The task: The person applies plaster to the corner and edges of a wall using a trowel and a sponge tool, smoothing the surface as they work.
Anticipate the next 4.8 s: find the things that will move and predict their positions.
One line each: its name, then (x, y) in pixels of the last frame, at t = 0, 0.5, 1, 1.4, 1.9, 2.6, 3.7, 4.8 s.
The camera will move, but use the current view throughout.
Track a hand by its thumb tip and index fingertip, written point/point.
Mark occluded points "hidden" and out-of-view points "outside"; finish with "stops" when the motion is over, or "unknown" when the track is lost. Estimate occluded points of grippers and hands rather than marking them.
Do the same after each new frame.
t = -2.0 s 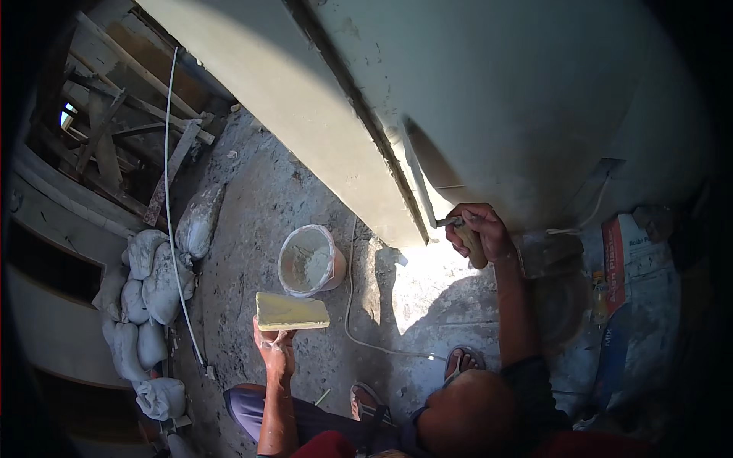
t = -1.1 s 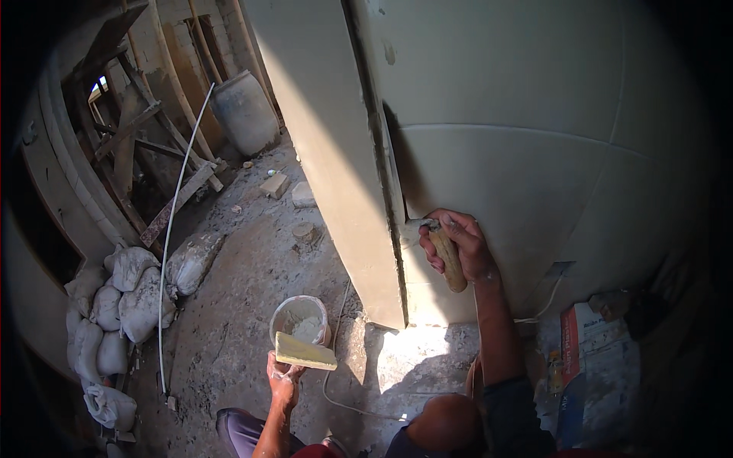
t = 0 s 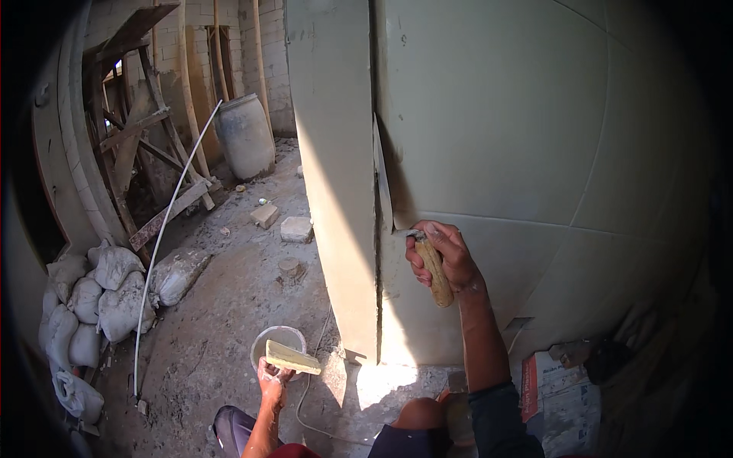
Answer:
steel trowel with wooden handle: (396, 223) (375, 161) (402, 166) (394, 190) (412, 185) (391, 175) (397, 242) (407, 277)
left hand: (290, 363)/(277, 357) (284, 355)/(271, 346) (292, 351)/(280, 342) (291, 355)/(280, 347) (280, 355)/(268, 342) (280, 364)/(268, 352) (280, 365)/(269, 352) (286, 373)/(274, 364)
right hand: (429, 221)/(413, 241) (408, 160)/(392, 183) (437, 163)/(423, 185) (430, 185)/(415, 206) (447, 180)/(432, 205) (431, 168)/(417, 191) (429, 239)/(414, 260) (431, 273)/(418, 293)

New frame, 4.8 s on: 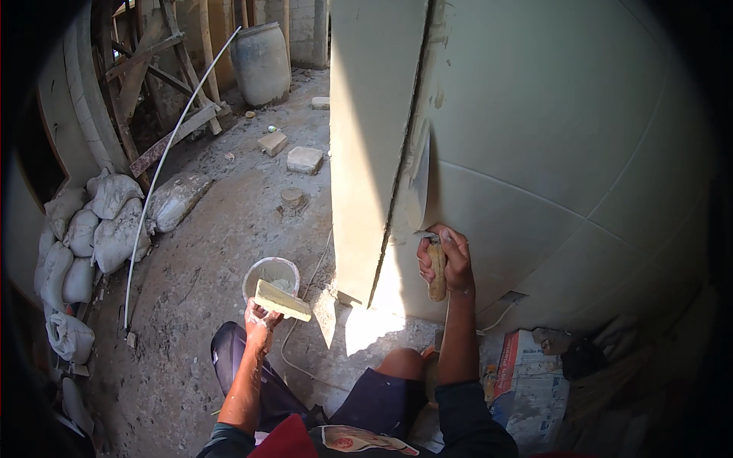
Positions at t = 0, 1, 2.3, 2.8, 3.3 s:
steel trowel with wooden handle: (420, 223) (396, 249) (405, 259) (385, 300) (502, 375)
yellow rectangular plastering float: (282, 301) (279, 307) (284, 319) (292, 323) (276, 325)
left hand: (278, 306)/(267, 296) (274, 312)/(265, 298) (281, 323)/(270, 308) (288, 328)/(278, 315) (273, 330)/(267, 312)
right hand: (445, 224)/(428, 242) (423, 248)/(409, 264) (432, 262)/(417, 276) (400, 299)/(392, 310) (497, 371)/(495, 375)

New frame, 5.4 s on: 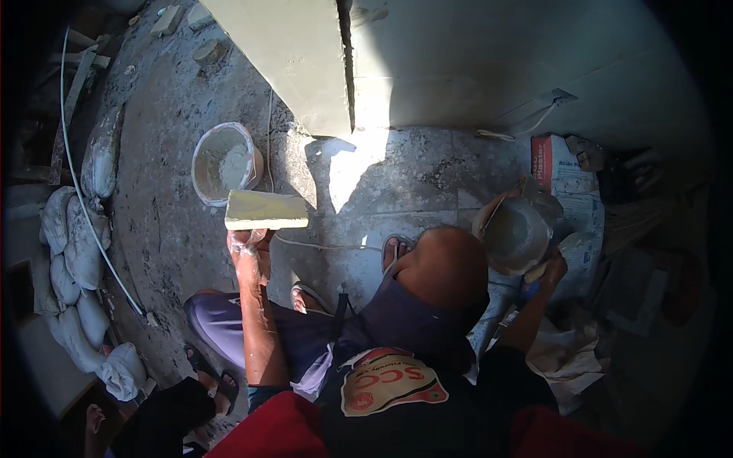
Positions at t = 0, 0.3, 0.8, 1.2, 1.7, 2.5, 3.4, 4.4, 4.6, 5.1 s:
steel trowel with wooden handle: (552, 244) (551, 209) (353, 203) (390, 214) (371, 191) (364, 115) (339, 137) (349, 106) (349, 121) (358, 118)
yellow rectangular plastering float: (266, 211) (267, 212) (300, 172) (276, 173) (285, 178) (253, 214) (240, 237) (245, 242) (245, 242) (252, 239)
left hand: (263, 220)/(247, 202) (265, 221)/(247, 203) (321, 177)/(299, 177) (281, 178)/(263, 181) (293, 186)/(273, 181) (252, 223)/(235, 220) (238, 247)/(220, 239) (243, 251)/(226, 249) (243, 253)/(225, 250) (250, 249)/(232, 246)
right hand: (554, 244)/(553, 245) (536, 214)/(539, 217) (372, 202)/(372, 218) (401, 230)/(403, 229) (391, 210)/(392, 199) (379, 148)/(370, 143) (367, 134)/(355, 148) (386, 101)/(371, 122) (383, 119)/(372, 137) (389, 113)/(380, 133)

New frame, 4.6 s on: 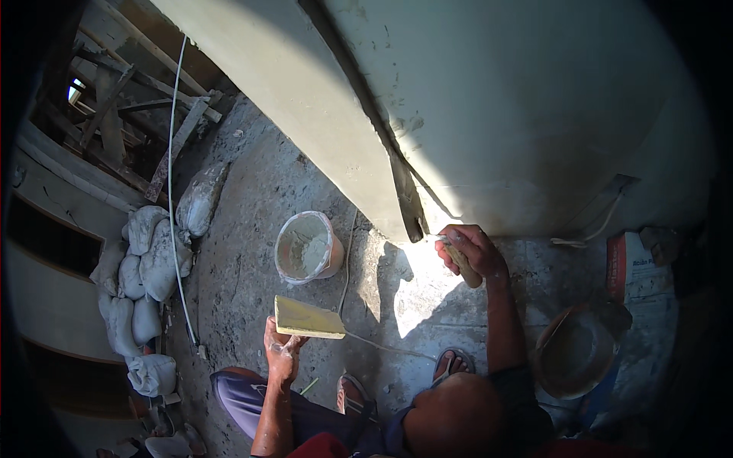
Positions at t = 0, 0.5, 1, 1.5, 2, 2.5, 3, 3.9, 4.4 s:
steel trowel with wooden handle: (419, 229) (427, 226) (430, 223) (448, 267) (436, 266) (436, 270) (443, 282) (432, 276) (462, 294)
right hand: (452, 229)/(441, 247) (454, 223)/(447, 243) (452, 216)/(445, 234) (465, 268)/(457, 279) (456, 265)/(445, 272) (455, 269)/(449, 280) (457, 279)/(446, 293) (462, 264)/(446, 294) (467, 305)/(466, 314)

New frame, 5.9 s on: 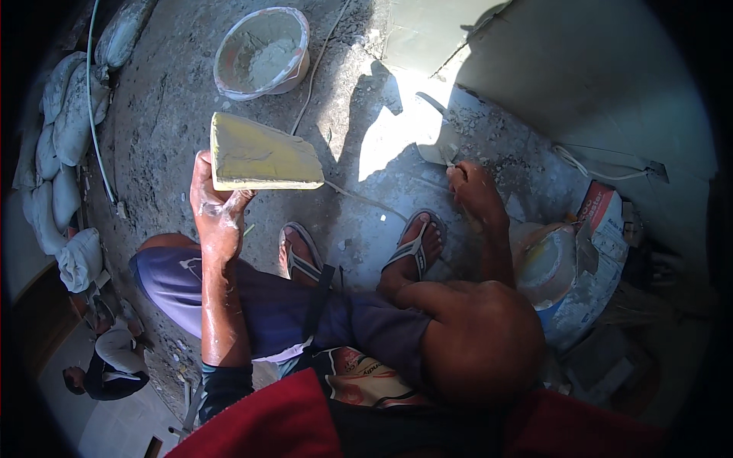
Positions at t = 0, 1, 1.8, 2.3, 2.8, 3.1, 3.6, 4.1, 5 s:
steel trowel with wooden handle: (443, 156) (433, 161) (432, 158) (422, 122) (421, 142) (406, 144) (387, 123) (460, 146) (476, 150)
yellow rectangular plastering float: (263, 156) (258, 158) (262, 156) (261, 155) (312, 87) (318, 65) (328, 89) (312, 81) (334, 101)
left hand: (257, 174)/(231, 157) (252, 178)/(228, 161) (255, 173)/(231, 157) (255, 174)/(231, 157) (323, 103)/(290, 87) (335, 87)/(292, 64) (355, 108)/(301, 73) (308, 101)/(263, 80) (336, 114)/(314, 97)
right hand: (451, 167)/(453, 177) (438, 172)/(445, 175) (437, 165)/(444, 172) (423, 131)/(429, 139) (401, 179)/(416, 171) (400, 169)/(417, 162) (423, 153)/(394, 161) (449, 192)/(460, 176) (466, 175)/(482, 168)

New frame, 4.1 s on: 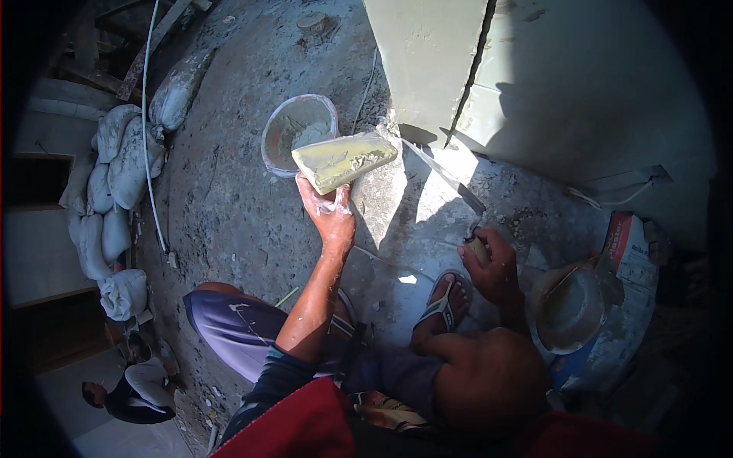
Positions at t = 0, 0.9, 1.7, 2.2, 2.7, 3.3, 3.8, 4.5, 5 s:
steel trowel with wooden handle: (472, 206) (488, 208) (433, 169) (439, 169) (440, 183) (440, 186) (445, 180) (449, 187) (461, 182)
yellow rectangular plastering float: (344, 160) (362, 177) (294, 199) (308, 203) (322, 202) (325, 202) (324, 206) (325, 205) (331, 206)
left hand: (342, 177)/(305, 160) (364, 188)/(345, 174) (296, 210)/(277, 197) (305, 210)/(291, 195) (319, 209)/(306, 195) (325, 209)/(309, 199) (324, 213)/(306, 201) stops
right hand: (465, 249)/(474, 233) (481, 232)/(495, 223) (454, 180)/(437, 182) (464, 176)/(450, 187) (464, 189)/(450, 207) (462, 191)/(453, 206) (469, 185)/(459, 202) (469, 189)/(461, 205) (485, 186)/(470, 206)

